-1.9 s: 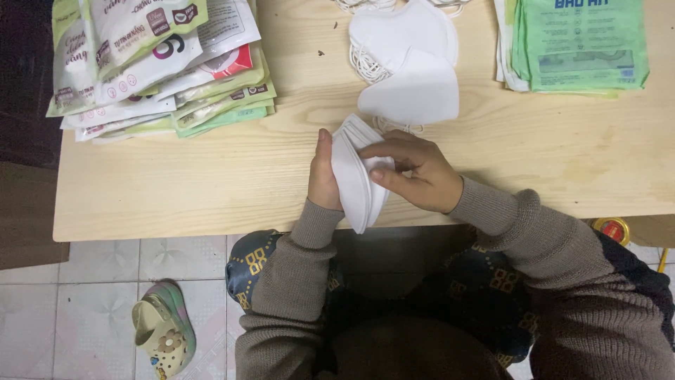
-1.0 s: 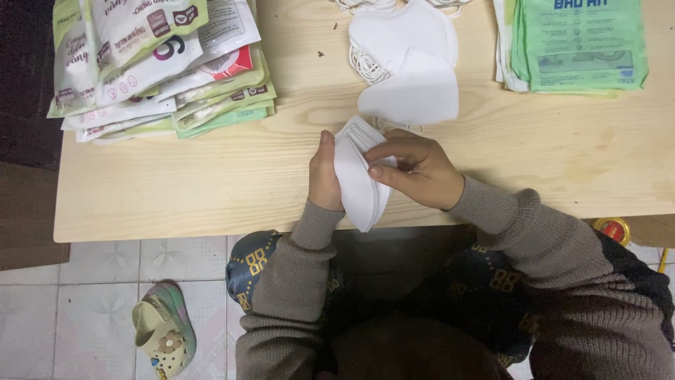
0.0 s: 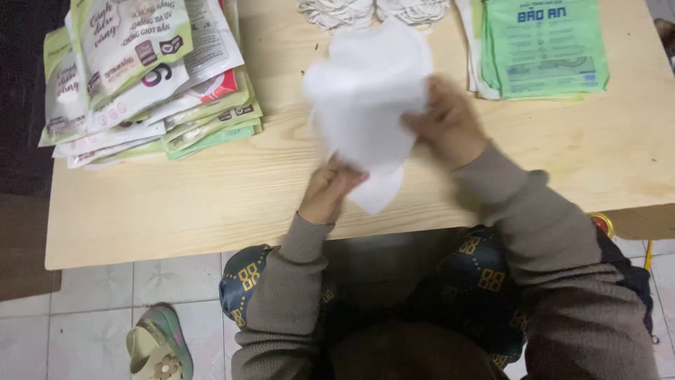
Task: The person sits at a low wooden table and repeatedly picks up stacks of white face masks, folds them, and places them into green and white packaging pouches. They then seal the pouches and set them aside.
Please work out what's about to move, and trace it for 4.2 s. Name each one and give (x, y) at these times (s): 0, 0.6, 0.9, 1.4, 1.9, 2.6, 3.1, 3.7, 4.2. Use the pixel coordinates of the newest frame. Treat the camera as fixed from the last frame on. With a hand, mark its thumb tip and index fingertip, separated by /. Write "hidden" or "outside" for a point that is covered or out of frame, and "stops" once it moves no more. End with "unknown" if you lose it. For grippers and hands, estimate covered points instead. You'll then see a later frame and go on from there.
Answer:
stack of white face masks: (367, 111) (249, 159) (267, 161) (315, 160) (341, 166) (316, 161) (318, 163) (337, 170) (359, 172)
white face mask: (378, 188) (362, 177) (377, 165) (375, 98) (388, 98) (375, 111) (355, 163) (346, 175) hidden
left hand: (353, 172)/(355, 156) (260, 165)/(237, 152) (276, 175)/(256, 158) (319, 182)/(307, 161) (341, 183)/(328, 163) (326, 171)/(309, 161) (307, 162)/(317, 147) (351, 183)/(323, 162) (361, 200)/(346, 171)
right hand: (393, 116)/(402, 97) (376, 170)/(389, 141) (383, 156)/(384, 141) (360, 175)/(355, 107) (419, 127)/(425, 100) (406, 99)/(413, 92) (384, 150)/(391, 149) (367, 177)/(371, 182) (365, 194)/(372, 148)

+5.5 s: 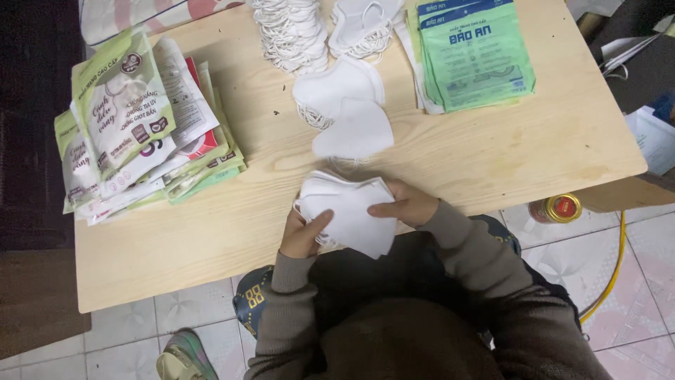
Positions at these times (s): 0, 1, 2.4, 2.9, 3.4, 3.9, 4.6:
stack of white face masks: (348, 211) (442, 212) (434, 220) (473, 246) (443, 219) (396, 191) (385, 200)
green Bao An 9A pouch: (477, 56) (485, 54) (487, 73) (352, 174) (331, 181) (320, 178) (316, 176)
left hand: (338, 212)/(322, 187) (479, 123)/(484, 88) (441, 95)/(446, 83) (304, 176)/(314, 167) (384, 184)/(359, 159) (360, 190)/(353, 182) (345, 193)/(344, 188)
right hand: (366, 208)/(356, 194) (471, 221)/(471, 215) (464, 230)/(463, 216) (468, 232)/(458, 214) (463, 220)/(455, 209) (420, 195)/(413, 169) (399, 196)/(393, 180)

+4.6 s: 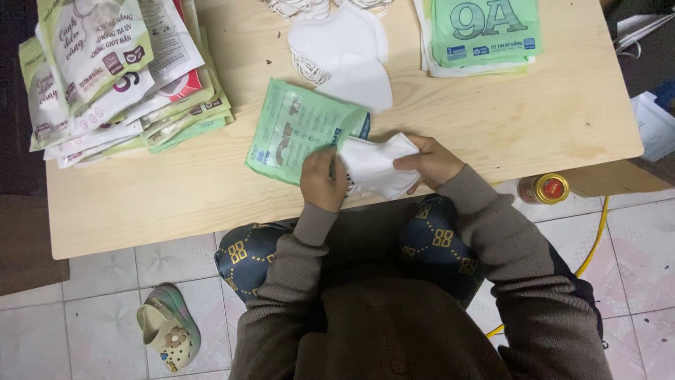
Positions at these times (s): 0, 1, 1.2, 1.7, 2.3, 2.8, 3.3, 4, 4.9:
green Bao An 9A pouch: (306, 133) (317, 141) (321, 142) (325, 142) (329, 142) (325, 144) (328, 141) (255, 200) (140, 211)
left hand: (336, 154)/(335, 149) (345, 161)/(344, 155) (348, 165)/(348, 160) (353, 172)/(353, 163) (365, 203)/(348, 176) (345, 202)/(348, 187) (334, 200)/(336, 189) (154, 210)/(156, 200) (135, 292)/(103, 296)
right hand: (392, 162)/(388, 146) (381, 176)/(384, 164) (366, 175)/(371, 166) (353, 164)/(351, 161) (371, 167)/(357, 154) (372, 154)/(371, 151) (414, 132)/(401, 120) (276, 219)/(267, 199) (121, 228)/(139, 213)

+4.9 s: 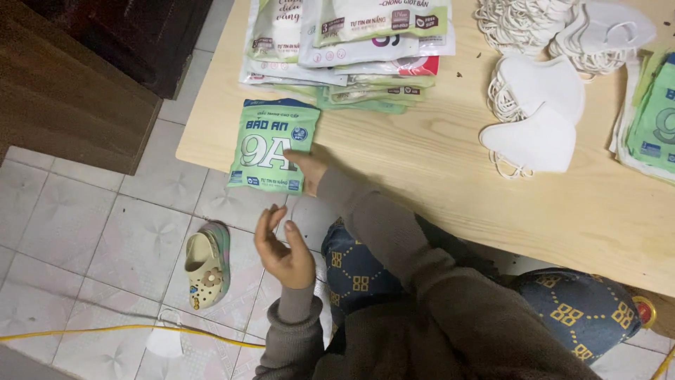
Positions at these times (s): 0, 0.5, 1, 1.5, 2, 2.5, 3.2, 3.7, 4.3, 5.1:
stack of white face masks: (533, 142) (533, 142) (523, 134) (517, 171) (502, 165) (502, 165) (498, 167) (495, 164) (492, 153) (489, 164)
white face mask: hidden hidden (585, 69) (585, 69) (585, 69) (585, 69) (585, 69) (585, 69) (544, 76) (507, 163)
left hand: (290, 222)/(266, 212) (449, 158)/(455, 145) (488, 128)/(494, 120) (517, 148)/(528, 138) (488, 150)/(493, 156) (488, 146)/(493, 150) (487, 143)/(496, 148) (484, 142)/(492, 138) (486, 130)/(490, 134) (467, 134)/(475, 138)
right hand: (275, 156)/(282, 149) (518, 147)/(526, 132) (553, 130)/(567, 120) (538, 165)/(542, 145) (538, 146)/(550, 133) (547, 142)/(555, 142) (541, 149)/(550, 148) (555, 118)/(561, 115) (556, 89)/(573, 85) (526, 150)/(529, 124)

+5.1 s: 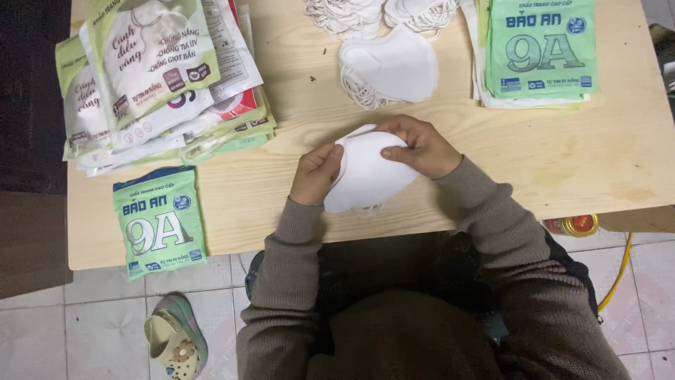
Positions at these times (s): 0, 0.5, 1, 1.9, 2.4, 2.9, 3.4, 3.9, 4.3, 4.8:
white face mask: (390, 64) (390, 64) (386, 63) (400, 59) (380, 163) (374, 172) hidden hidden hidden hidden
white face mask: hidden hidden hidden hidden (388, 62) (388, 62) (385, 61) (379, 62) (411, 97) (378, 170)
left hand: (335, 149)/(344, 148) (348, 154)/(356, 149) (346, 150)/(354, 154) (343, 147)/(353, 141) (336, 150)/(343, 146) (352, 151)/(357, 145) (349, 150)/(356, 139) (348, 148)/(355, 139) (342, 145)/(351, 142) (339, 149)/(345, 147)
right hand: (381, 153)/(375, 126) (376, 154)/(374, 137) (407, 64)/(422, 40) (447, 47)/(447, 48) (395, 129)/(394, 122) (379, 142)/(378, 134) (405, 62)/(423, 38) (411, 49)/(416, 47) (436, 69)/(440, 65) (386, 139)/(387, 131)

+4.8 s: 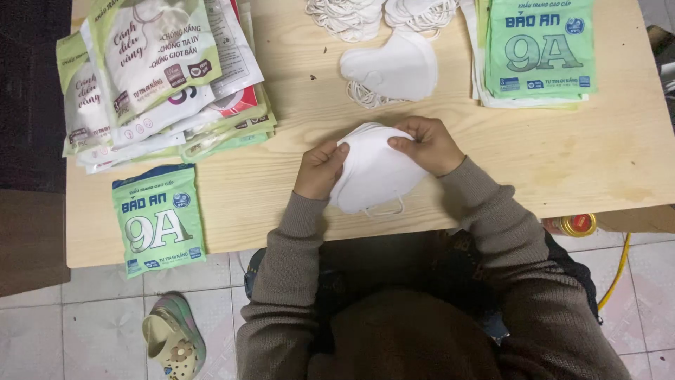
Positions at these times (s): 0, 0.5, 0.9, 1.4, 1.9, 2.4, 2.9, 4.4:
stack of white face masks: (371, 169) (374, 169) (371, 172) (375, 171) (371, 167) (369, 165) (371, 168) (381, 157)
white face mask: (392, 65) (392, 65) (392, 65) (392, 65) (387, 64) (394, 56) (379, 163) hidden
left hand: (340, 150)/(346, 148) (344, 148)/(349, 145) (349, 150)/(353, 147) (354, 150)/(357, 143) (352, 149)/(355, 137) (349, 147)/(352, 136) (346, 141)/(350, 137) (359, 147)/(338, 124)
right hand: (388, 140)/(389, 132) (384, 145)/(388, 119) (395, 141)/(394, 134) (384, 128)/(386, 127) (408, 72)/(428, 46) (428, 50)/(434, 47) (389, 142)/(396, 132) (382, 154)/(388, 128)

